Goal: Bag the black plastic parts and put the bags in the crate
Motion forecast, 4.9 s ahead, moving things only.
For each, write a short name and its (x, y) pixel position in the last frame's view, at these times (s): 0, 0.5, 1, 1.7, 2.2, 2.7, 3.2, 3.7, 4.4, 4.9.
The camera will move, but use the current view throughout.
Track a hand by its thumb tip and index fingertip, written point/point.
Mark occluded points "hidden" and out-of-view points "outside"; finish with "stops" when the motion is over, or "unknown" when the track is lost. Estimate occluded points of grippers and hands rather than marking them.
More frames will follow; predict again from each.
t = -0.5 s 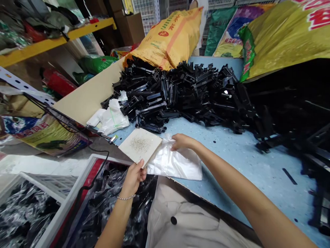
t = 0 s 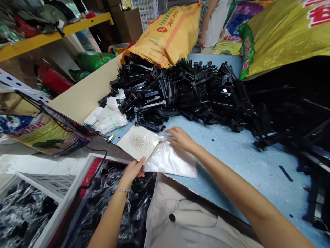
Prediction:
stack of clear plastic bags: (171, 158) (176, 157) stops
black plastic part pair: hidden hidden (192, 112) (235, 177) (232, 177) (232, 173) (216, 159) (221, 154) (299, 203) (299, 203)
black plastic part pair: hidden hidden hidden hidden hidden hidden hidden hidden (302, 147) (271, 174)
left hand: (147, 157)/(143, 168) (160, 151)/(157, 153) (178, 122)/(175, 118) (233, 179)/(224, 167) (230, 179)/(219, 162) (225, 165)/(216, 155) (214, 160)/(199, 139) (215, 151)/(209, 141) (241, 162)/(235, 151) (242, 165)/(238, 164)
right hand: (171, 140)/(166, 132) (188, 144)/(184, 140) (211, 159)/(210, 150) (234, 167)/(232, 164) (231, 164)/(224, 170) (222, 159)/(225, 164) (214, 151)/(215, 151) (213, 179)/(214, 177) (257, 163)/(253, 159) (247, 156)/(240, 157)

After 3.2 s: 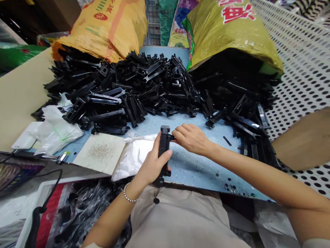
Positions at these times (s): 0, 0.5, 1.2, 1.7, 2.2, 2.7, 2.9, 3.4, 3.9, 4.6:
black plastic part pair: (164, 153) (169, 146) (221, 169) stops
black plastic part pair: hidden hidden (221, 124) (199, 155) (183, 144) (209, 168) stops
black plastic part pair: hidden hidden hidden (225, 128) (225, 128) (211, 139) (193, 149) (181, 150) (179, 163) hidden
black plastic part pair: hidden hidden (234, 107) (234, 107) (234, 107) (234, 107) (234, 107) (234, 107) (229, 109) (196, 152)
left hand: (171, 151)/(160, 134) (173, 141)/(170, 133) (195, 144)/(191, 135) (193, 148)/(193, 147) (178, 141)/(178, 136) (193, 144)/(194, 138) (199, 144)/(197, 141) (188, 142)/(184, 144) (179, 154)/(175, 146) (201, 149)/(199, 150)
right hand: (172, 142)/(175, 141) (175, 167)/(178, 164) (207, 141)/(204, 138) (197, 139)/(195, 140) (198, 142)/(197, 146) (216, 152)/(214, 144) (211, 161)/(206, 149) (192, 162)/(190, 160) (224, 111)/(227, 111) (209, 144)/(203, 139)

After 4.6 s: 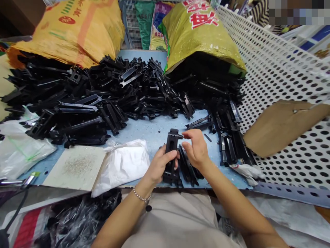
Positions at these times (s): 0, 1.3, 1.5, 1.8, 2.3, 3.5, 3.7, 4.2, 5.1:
black plastic part pair: (193, 169) (193, 169) (193, 169) (193, 169) (202, 155) (195, 140) stops
black plastic part pair: (175, 173) (175, 173) (175, 173) (175, 173) (191, 166) (178, 150) stops
black plastic part pair: (171, 155) hidden hidden hidden (165, 137) stops
black plastic part pair: (200, 125) (177, 156) (168, 159) (164, 158) (154, 161) (158, 151) (155, 149) (140, 139) (135, 168)
clear plastic bag: hidden hidden hidden hidden hidden (134, 160) (134, 160) (133, 163) (121, 161)
left hand: (178, 151)/(177, 152) (177, 154)/(171, 137) (174, 151)/(175, 144) (166, 148)/(167, 144) (160, 151)/(158, 144) (139, 162)/(136, 165) (137, 163)/(133, 161) (135, 161)/(129, 162) (118, 168)/(120, 150)
right hand: (184, 145)/(181, 140) (185, 145)/(179, 145) (180, 146)/(179, 145) (172, 145)/(172, 148) (189, 165)/(190, 155) (160, 163)/(157, 158) (158, 159)/(155, 159) (147, 144)/(143, 148) (146, 164)/(134, 180)

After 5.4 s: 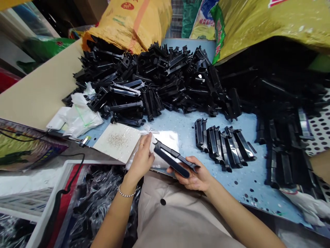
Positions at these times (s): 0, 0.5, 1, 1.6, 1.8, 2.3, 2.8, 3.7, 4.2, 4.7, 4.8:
black plastic part pair: (215, 143) (215, 143) (215, 143) (215, 143) (215, 143) (215, 143) (215, 143) (215, 143) (214, 147) (196, 133) (189, 132)
black plastic part pair: (201, 135) (201, 135) (201, 135) (200, 138) (199, 137) (190, 128) (183, 146) hidden hidden hidden hidden
black plastic part pair: (174, 158) (166, 162) (175, 156) (95, 194) hidden hidden hidden hidden hidden hidden hidden
clear plastic bag: (152, 145) (154, 144) (153, 142) (102, 193) hidden hidden hidden hidden hidden hidden hidden
left hand: (150, 154)/(152, 133) (155, 165)/(164, 143) (155, 156)/(160, 143) (101, 194)/(103, 191) (127, 174)/(127, 171) (167, 150)/(165, 154) (155, 152)/(161, 142) (102, 196)/(108, 191) (157, 163)/(156, 167) (170, 149)/(168, 152) (170, 150)/(168, 152)
right hand: (182, 159)/(168, 173) (172, 157)/(169, 167) (181, 153)/(167, 165) (199, 128)/(187, 126) (201, 124)/(192, 126) (192, 139)/(187, 139) (185, 159)/(182, 161) (178, 167)/(172, 164) (216, 136)/(203, 135) (194, 142)/(188, 143) (188, 140)/(183, 143)

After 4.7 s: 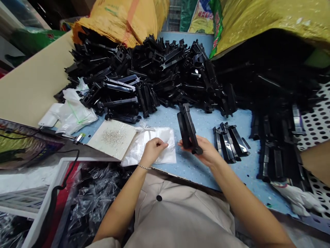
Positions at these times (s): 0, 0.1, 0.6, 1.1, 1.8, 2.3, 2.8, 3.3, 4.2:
black plastic part pair: (224, 143) (224, 143) (224, 143) (224, 143) (224, 143) (224, 143) (224, 143) (223, 145) (178, 155)
black plastic part pair: (189, 129) (182, 127) (178, 126) (184, 133) (159, 152) hidden hidden hidden hidden
left hand: (166, 145)/(163, 148) (166, 146)/(164, 149) (164, 147)/(163, 150) (148, 151)/(155, 149) (167, 177)/(176, 159) (114, 188)/(115, 184) (149, 141)/(144, 126) (165, 145)/(166, 149) (157, 147)/(163, 134)
right hand: (189, 138)/(183, 139) (183, 136)/(178, 139) (178, 132)/(176, 135) (185, 143)/(180, 145) (165, 165)/(164, 166) (181, 155)/(177, 151) (174, 150)/(169, 145) (226, 155)/(230, 150) (185, 163)/(176, 164)

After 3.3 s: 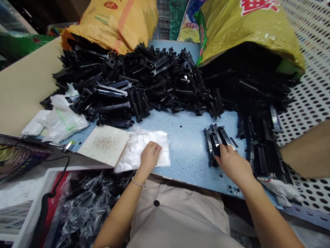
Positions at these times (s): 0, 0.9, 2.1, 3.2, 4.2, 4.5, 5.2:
black plastic part pair: (225, 139) (225, 139) (225, 139) (225, 139) (181, 137) (168, 133) (167, 133)
black plastic part pair: (212, 145) (171, 156) (116, 196) hidden hidden hidden hidden
clear plastic bag: (156, 147) (150, 147) (121, 183) hidden hidden hidden hidden
left hand: (159, 148)/(160, 152) (150, 151)/(156, 138) (123, 202)/(133, 184) (162, 153)/(160, 157) (158, 151)/(157, 154) (158, 152)/(157, 155) (154, 152)/(156, 154)
right hand: (217, 154)/(220, 149) (178, 164)/(170, 166) (172, 174)/(166, 167) unknown

